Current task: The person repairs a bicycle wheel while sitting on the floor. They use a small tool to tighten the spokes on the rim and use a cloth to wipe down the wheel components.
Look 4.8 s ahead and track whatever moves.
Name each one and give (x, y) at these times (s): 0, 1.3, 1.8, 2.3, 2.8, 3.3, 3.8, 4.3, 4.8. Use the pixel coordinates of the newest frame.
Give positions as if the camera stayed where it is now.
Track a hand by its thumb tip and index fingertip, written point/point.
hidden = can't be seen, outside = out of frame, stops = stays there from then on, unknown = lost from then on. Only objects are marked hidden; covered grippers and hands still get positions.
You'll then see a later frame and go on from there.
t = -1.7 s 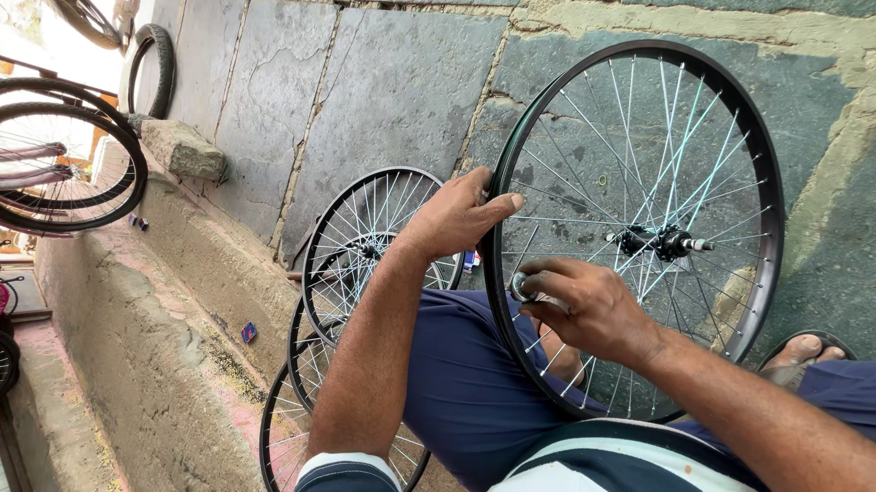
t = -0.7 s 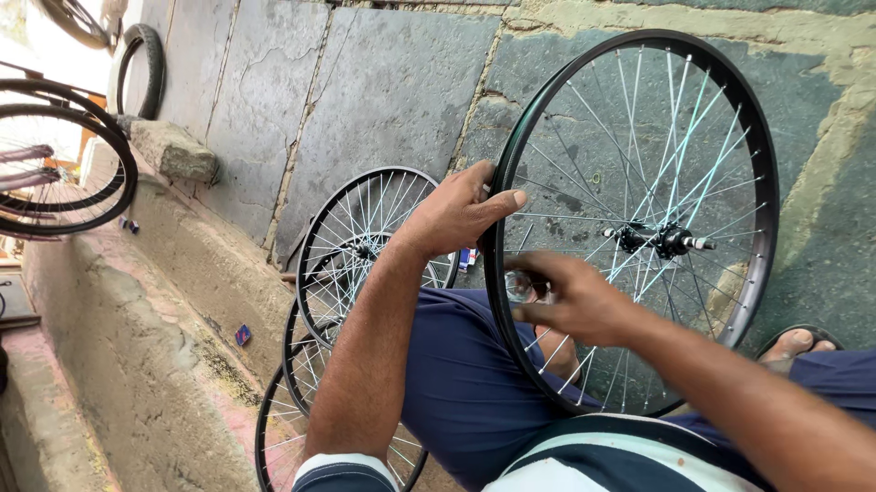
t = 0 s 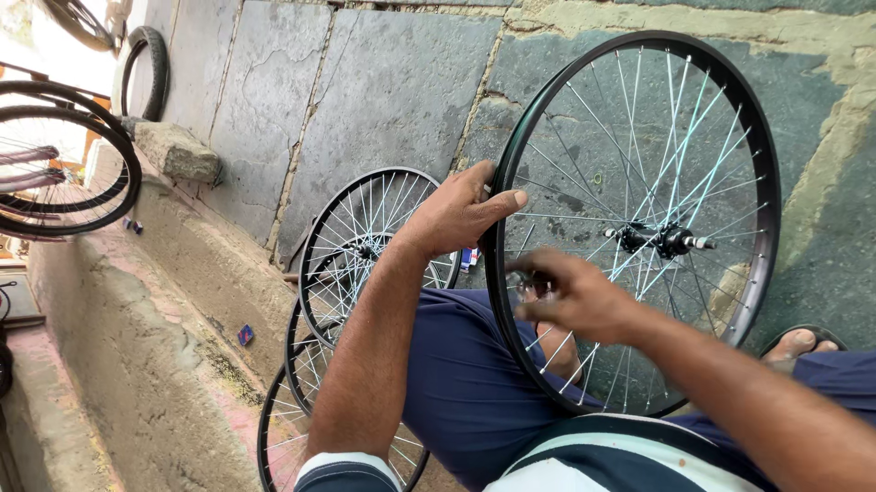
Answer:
small round metal spoke wrench: (523, 286) (518, 287) (535, 265) (523, 277) (529, 290) (523, 273) (524, 277) stops
left hand: (524, 195)/(500, 195) (529, 140)/(508, 140) (520, 205)/(494, 199) (524, 194)/(502, 210) (532, 177)/(508, 134) (528, 179)/(508, 205) stops
right hand: (512, 303)/(507, 277) (517, 299)/(514, 288) (535, 284)/(532, 268) (517, 294)/(518, 258) (532, 303)/(531, 287) (530, 271)/(519, 269) (517, 297)/(517, 278) (528, 298)/(529, 267) (522, 294)/(516, 271)

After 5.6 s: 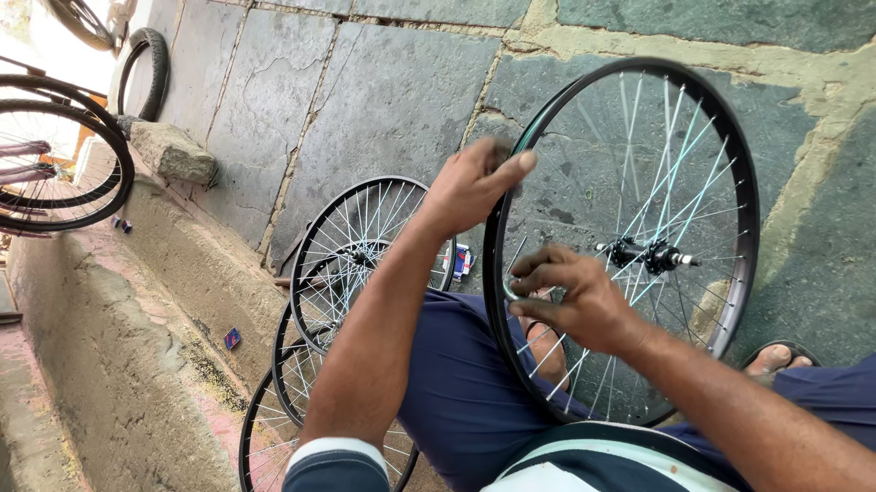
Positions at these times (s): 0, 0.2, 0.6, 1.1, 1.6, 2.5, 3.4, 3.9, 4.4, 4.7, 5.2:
left hand: (531, 163)/(510, 165) (528, 184)/(506, 153) (519, 217)/(494, 209) (521, 214)/(496, 204) (519, 202)/(496, 215) (507, 176)/(494, 217) (513, 225)/(492, 217) (515, 219)/(494, 224) (506, 186)/(491, 227) stops
right hand: (512, 312)/(515, 300) (528, 330)/(527, 319) (522, 289)/(515, 282) (510, 304)/(509, 283) (509, 301)/(520, 278) (511, 304)/(508, 282) (532, 299)/(529, 286) (518, 301)/(519, 280) (510, 306)/(504, 278) (516, 309)/(510, 269) (507, 302)/(507, 286)

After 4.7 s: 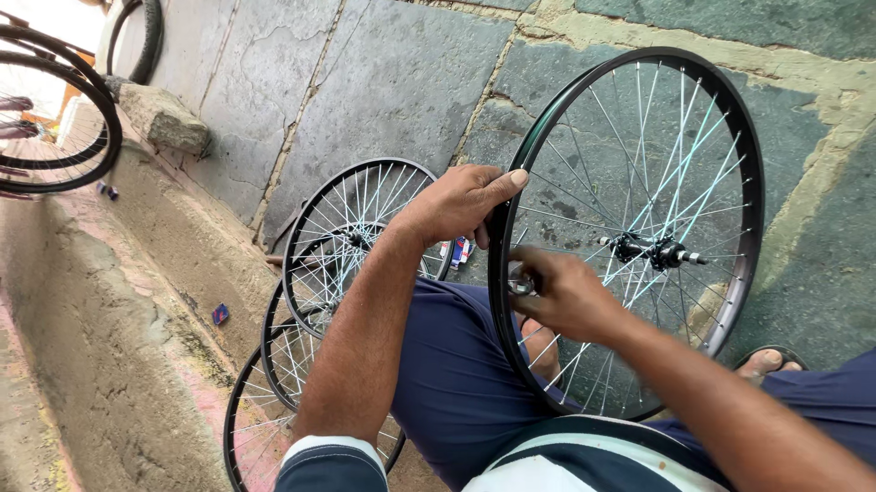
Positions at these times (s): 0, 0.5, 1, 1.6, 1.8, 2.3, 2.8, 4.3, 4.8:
small round metal spoke wrench: (520, 282) (519, 279) (523, 280) (529, 294) (536, 266) (522, 278) (517, 273) (519, 272) (539, 307)
left hand: (520, 172)/(501, 216) (523, 173)/(501, 217) (528, 171)/(507, 215) (538, 178)/(510, 152) (520, 217)/(494, 206) (525, 190)/(498, 216) (525, 189)/(498, 214) (529, 189)/(505, 213) (531, 189)/(508, 162)
right hand: (519, 302)/(516, 260) (513, 294)/(512, 278) (522, 292)/(529, 277) (528, 297)/(527, 289) (534, 290)/(538, 274) (515, 289)/(520, 266) (514, 296)/(514, 259) (515, 285)/(510, 268) (545, 323)/(534, 309)

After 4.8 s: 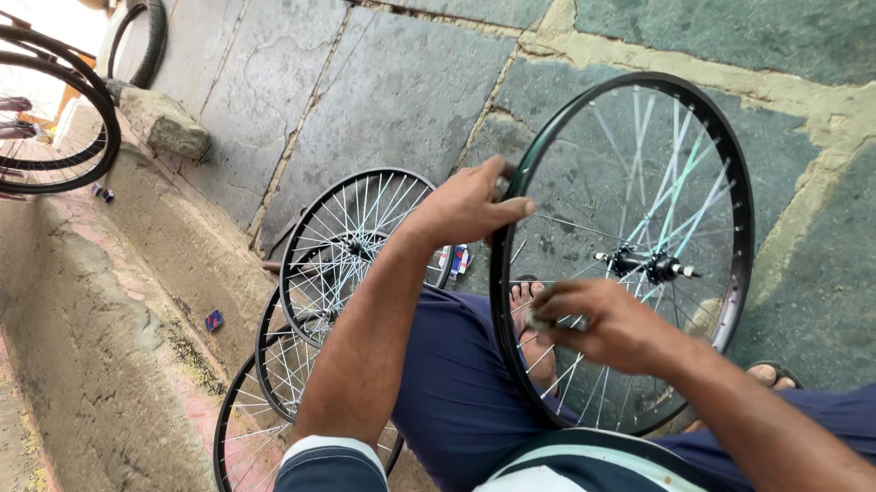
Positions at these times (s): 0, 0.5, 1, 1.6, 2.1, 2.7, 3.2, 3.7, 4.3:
small round metal spoke wrench: (538, 317) (519, 288) (526, 295) (521, 290) (519, 294) (519, 281) (525, 281) stops
left hand: (532, 201)/(510, 174) (528, 213)/(504, 187) (530, 213)/(506, 191) (529, 212)/(505, 191) (543, 175)/(516, 166) (533, 207)/(506, 196) stops
right hand: (544, 333)/(532, 320) (523, 295)/(513, 288) (521, 303)/(524, 281) (515, 303)/(515, 291) (524, 307)/(517, 295) (525, 286)/(521, 278) (518, 301)/(513, 276) (516, 299)/(523, 289) (514, 301)/(510, 276)

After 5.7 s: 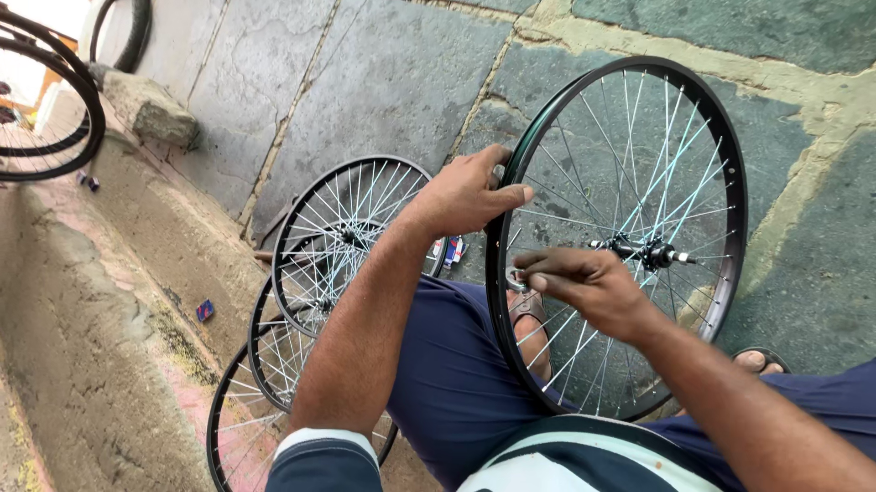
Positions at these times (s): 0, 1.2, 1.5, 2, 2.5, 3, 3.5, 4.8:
small round metal spoke wrench: (517, 277) (519, 278) (519, 317) (516, 272) (522, 281) (524, 284) (522, 280) (514, 286)
left hand: (531, 192)/(508, 163) (535, 182)/(512, 162) (538, 154)/(514, 127) (532, 186)/(510, 149) (533, 186)/(512, 150) (533, 186)/(511, 151) (535, 184)/(514, 151) (529, 184)/(508, 141)
right hand: (526, 282)/(514, 274) (526, 291)/(517, 277) (525, 336)/(527, 327) (521, 283)/(516, 274) (509, 303)/(511, 281) (518, 296)/(524, 275) (514, 298)/(509, 274) (522, 285)/(507, 279)

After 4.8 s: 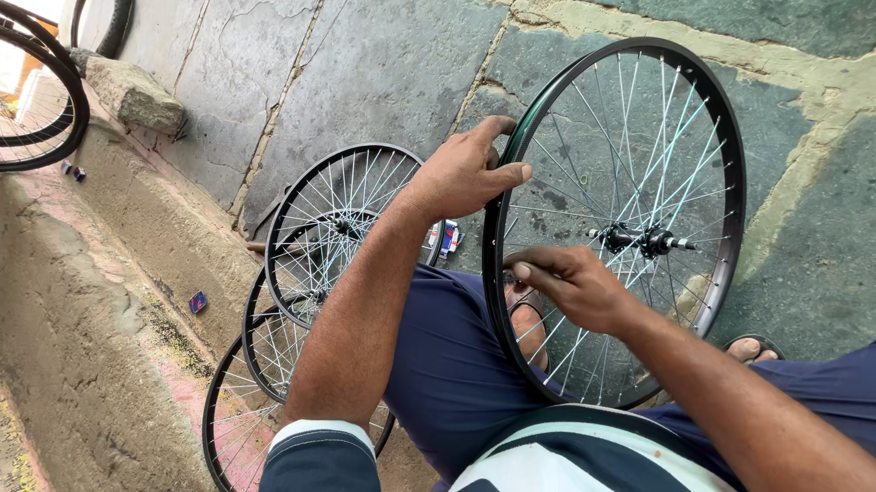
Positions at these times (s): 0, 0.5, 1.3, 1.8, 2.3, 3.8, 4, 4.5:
left hand: (528, 170)/(506, 126) (533, 170)/(511, 123) (535, 170)/(515, 123) (546, 135)/(521, 121) (530, 202)/(500, 196) (536, 154)/(510, 166) (536, 153)/(512, 164) (542, 141)/(515, 144)
right hand: (519, 274)/(504, 268) (513, 293)/(516, 279) (514, 291)/(518, 266) (516, 275)/(509, 269) (521, 278)/(518, 266) (517, 291)/(525, 268) (512, 292)/(513, 273) (512, 296)/(516, 271)

